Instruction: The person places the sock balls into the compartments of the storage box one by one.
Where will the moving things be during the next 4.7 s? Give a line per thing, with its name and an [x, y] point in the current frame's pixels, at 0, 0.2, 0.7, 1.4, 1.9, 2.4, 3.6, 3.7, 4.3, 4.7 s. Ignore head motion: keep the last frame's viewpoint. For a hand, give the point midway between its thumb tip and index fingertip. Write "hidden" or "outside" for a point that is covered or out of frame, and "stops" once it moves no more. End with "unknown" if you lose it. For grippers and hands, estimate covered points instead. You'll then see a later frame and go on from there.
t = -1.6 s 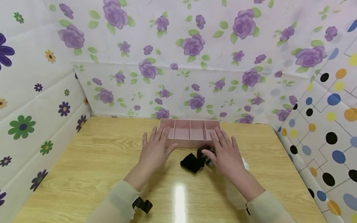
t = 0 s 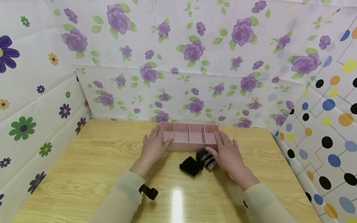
left hand: [166, 130] [166, 130] [165, 132] [159, 132] stops
right hand: [209, 139] [209, 139] [208, 141] [203, 143] [203, 147] [204, 148] [224, 150] [226, 151] [231, 162] [232, 168]

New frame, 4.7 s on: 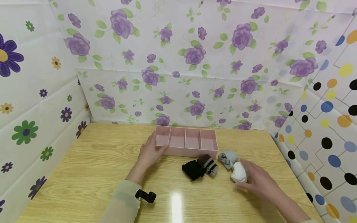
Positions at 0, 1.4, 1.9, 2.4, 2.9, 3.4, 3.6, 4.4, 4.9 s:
white sock ball: [239, 173] [240, 172] [238, 165] [230, 154] [222, 144] [216, 139] [214, 138] [208, 139] [207, 143]
right hand: [233, 169] [235, 170] [233, 163] [226, 151] [218, 142] [212, 137] [210, 137] [203, 138] [204, 137]

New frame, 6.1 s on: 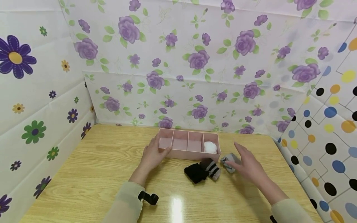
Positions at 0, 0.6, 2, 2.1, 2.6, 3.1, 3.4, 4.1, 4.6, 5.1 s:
light gray sock ball: [230, 162] [230, 162] [229, 162] [229, 162] [230, 162] [232, 161] [234, 161] [236, 157] [232, 149] [225, 145]
right hand: [227, 150] [228, 156] [227, 159] [227, 160] [228, 160] [230, 160] [231, 159] [234, 154] [230, 148] [223, 143]

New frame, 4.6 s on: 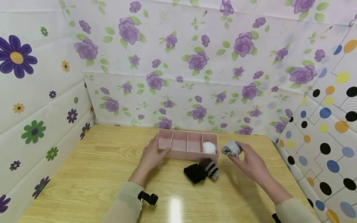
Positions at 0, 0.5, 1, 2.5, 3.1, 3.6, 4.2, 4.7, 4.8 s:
light gray sock ball: [231, 149] [224, 145] [216, 142] [199, 141] [195, 142] [194, 143] [194, 146] stops
right hand: [229, 148] [221, 143] [214, 140] [196, 139] [193, 140] [191, 139] [194, 140] [200, 143] [200, 144]

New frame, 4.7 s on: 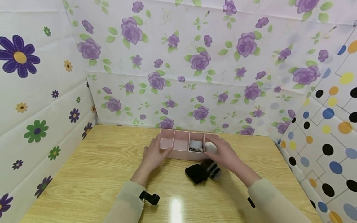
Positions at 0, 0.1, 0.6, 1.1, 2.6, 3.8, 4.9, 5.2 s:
brown and gray striped sock ball: [211, 169] [211, 169] [211, 169] [211, 169] [211, 169] [211, 172] [216, 175] [217, 175]
right hand: [201, 143] [202, 144] [210, 152] [214, 159] [210, 167] [209, 170] [212, 170] [213, 170]

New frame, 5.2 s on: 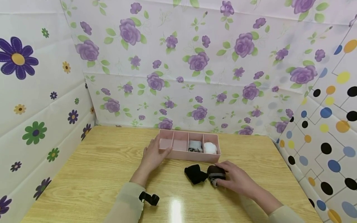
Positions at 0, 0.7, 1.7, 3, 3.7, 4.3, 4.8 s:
brown and gray striped sock ball: [216, 175] [217, 175] [220, 169] [206, 151] [197, 144] [190, 139] [185, 138]
right hand: [212, 170] [213, 172] [216, 166] [203, 149] [193, 142] [187, 138] [182, 136]

